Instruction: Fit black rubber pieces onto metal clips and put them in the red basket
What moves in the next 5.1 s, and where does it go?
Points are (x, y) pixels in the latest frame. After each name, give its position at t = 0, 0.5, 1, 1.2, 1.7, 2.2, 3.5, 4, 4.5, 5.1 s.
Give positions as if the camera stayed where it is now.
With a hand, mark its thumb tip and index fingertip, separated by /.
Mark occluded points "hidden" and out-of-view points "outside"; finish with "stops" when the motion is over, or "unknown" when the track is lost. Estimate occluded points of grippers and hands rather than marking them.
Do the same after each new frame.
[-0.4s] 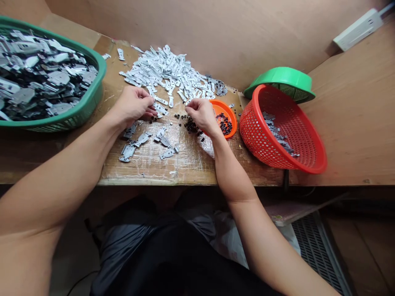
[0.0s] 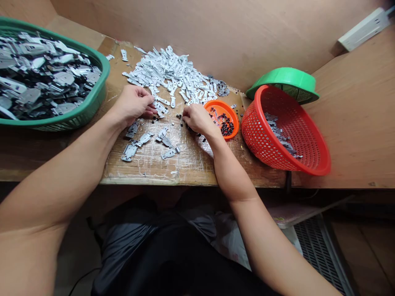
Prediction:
grey metal clip plate: (160, 109) (167, 117) (168, 117) (168, 118) (169, 119) (167, 119) (161, 112) stops
left hand: (166, 101)/(153, 100) (170, 114)/(163, 110) (171, 114)/(166, 110) (173, 115)/(166, 111) (172, 117)/(167, 112) (169, 115)/(163, 111) (158, 107)/(156, 104) (164, 110)/(157, 103) (162, 110)/(156, 104) (159, 109)/(156, 104)
right hand: (183, 119)/(184, 121) (175, 108)/(179, 108) (155, 111)/(171, 109) (157, 113)/(171, 108) (156, 112)/(174, 106) (166, 110)/(175, 107) (157, 109)/(176, 106) (154, 108)/(177, 105) (155, 105)/(179, 106) (153, 106)/(175, 105)

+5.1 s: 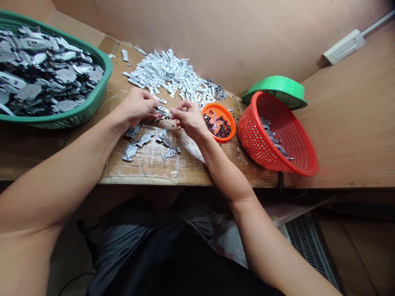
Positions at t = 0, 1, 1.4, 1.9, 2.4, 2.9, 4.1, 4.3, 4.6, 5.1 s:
grey metal clip plate: (163, 113) (163, 115) (163, 110) (169, 112) (172, 110) (170, 110) hidden hidden hidden hidden
left hand: (160, 109)/(158, 104) (170, 113)/(158, 106) (174, 99)/(162, 108) (177, 119)/(170, 118) (174, 116)/(168, 119) (172, 116)/(166, 120) (154, 111)/(152, 112) (157, 127)/(151, 123) (167, 118)/(164, 118) (170, 124)/(163, 125)
right hand: (155, 106)/(176, 107) (152, 110)/(170, 118) (162, 113)/(171, 120) (171, 116)/(166, 115) (166, 109)/(173, 114) (162, 104)/(171, 116) (173, 124)/(175, 127) (169, 122)/(170, 126) (163, 116)/(166, 119) (171, 119)/(176, 120)

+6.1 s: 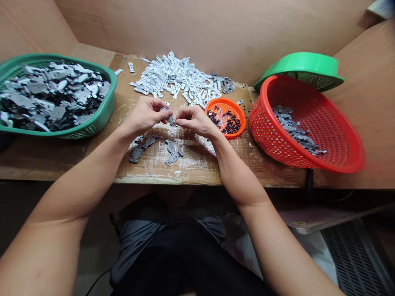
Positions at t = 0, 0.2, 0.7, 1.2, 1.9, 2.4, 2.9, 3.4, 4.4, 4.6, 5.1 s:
grey metal clip plate: (171, 120) (171, 118) (170, 118) (170, 118) (163, 114) (169, 120) (170, 121) (162, 118) stops
silver metal clip lever: (166, 104) (166, 104) (166, 104) (166, 104) (166, 104) (166, 104) (166, 104) (166, 107) (166, 112) (166, 112) (166, 116)
left hand: (176, 116)/(171, 114) (174, 115)/(164, 109) (175, 110)/(163, 110) (173, 111)/(164, 112) (163, 106)/(157, 108) (176, 117)/(165, 113) (177, 116)/(167, 113) (165, 114)/(155, 112) (167, 109)/(156, 107) (165, 110)/(157, 108) (172, 113)/(157, 108)
right hand: (174, 124)/(179, 125) (173, 121)/(179, 123) (173, 121)/(179, 122) (169, 121)/(182, 121) (186, 121)/(188, 123) (153, 110)/(176, 114) (153, 110)/(174, 116) (162, 102)/(157, 102) (166, 108)/(174, 116) (162, 109)/(173, 117) (161, 113)/(176, 122)

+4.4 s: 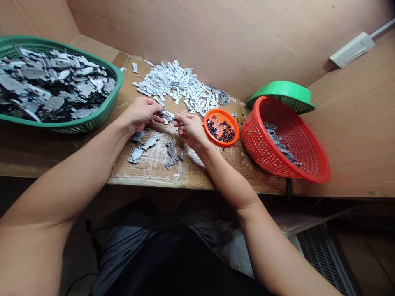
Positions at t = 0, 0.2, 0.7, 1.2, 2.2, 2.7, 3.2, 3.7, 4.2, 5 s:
grey metal clip plate: (167, 118) (167, 118) (167, 120) (166, 118) (176, 118) (177, 120) (170, 122) hidden hidden hidden
grey metal clip plate: (171, 150) (171, 150) (171, 150) (171, 150) (171, 150) (171, 150) (171, 150) (171, 150) (171, 150) (171, 136)
silver metal clip lever: (169, 115) (169, 116) (169, 119) (169, 117) (177, 117) (175, 119) (172, 121) hidden hidden hidden
left hand: (169, 113)/(160, 110) (168, 113)/(161, 110) (175, 117)/(161, 111) (175, 105)/(164, 115) (176, 124)/(171, 126) (193, 121)/(180, 124) (186, 104)/(176, 118) (197, 108)/(183, 115) (182, 145)/(180, 140) (170, 134)/(168, 128)
right hand: (169, 112)/(177, 120) (166, 112)/(176, 121) (164, 116)/(177, 126) (165, 121)/(173, 126) (165, 110)/(180, 122) (168, 107)/(179, 114) (191, 93)/(180, 107) (181, 105)/(182, 119) (176, 141)/(180, 144) (183, 126)/(183, 128)

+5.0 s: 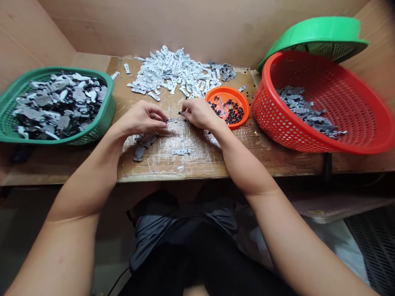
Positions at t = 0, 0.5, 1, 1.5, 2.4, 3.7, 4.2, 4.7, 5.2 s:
grey metal clip plate: (168, 130) (167, 121) (163, 120) (169, 121) (166, 119) (156, 111) (160, 113) (165, 117) (165, 116)
left hand: (168, 127)/(164, 123) (167, 119)/(160, 117) (167, 115)/(157, 111) (174, 119)/(170, 117) (169, 112)/(164, 112) (156, 103)/(148, 105) (162, 106)/(153, 106) (169, 111)/(160, 109) (168, 110)/(158, 109)
right hand: (183, 116)/(183, 118) (183, 115)/(179, 117) (184, 116)/(182, 116) (165, 111)/(175, 111) (159, 122)/(175, 121) (183, 110)/(183, 113) (174, 109)/(180, 112) (147, 107)/(169, 112) (152, 103)/(173, 111)

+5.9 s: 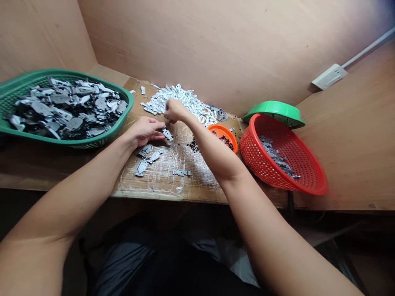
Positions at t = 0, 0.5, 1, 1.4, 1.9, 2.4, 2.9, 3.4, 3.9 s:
grey metal clip plate: (167, 134) (169, 132) (170, 134) (170, 133) (171, 135) (172, 136) (176, 135) (180, 133) (179, 131)
silver metal clip lever: (173, 123) (180, 127) (172, 131) (173, 132) (173, 134) (173, 135) (178, 134) (181, 132) (180, 130)
left hand: (167, 127)/(162, 128) (168, 125)/(163, 126) (171, 126)/(165, 126) (170, 125)/(164, 126) (172, 130)/(164, 127) (174, 133)/(164, 128) (181, 140)/(173, 136) (184, 139)/(177, 137) (180, 136)/(174, 134)

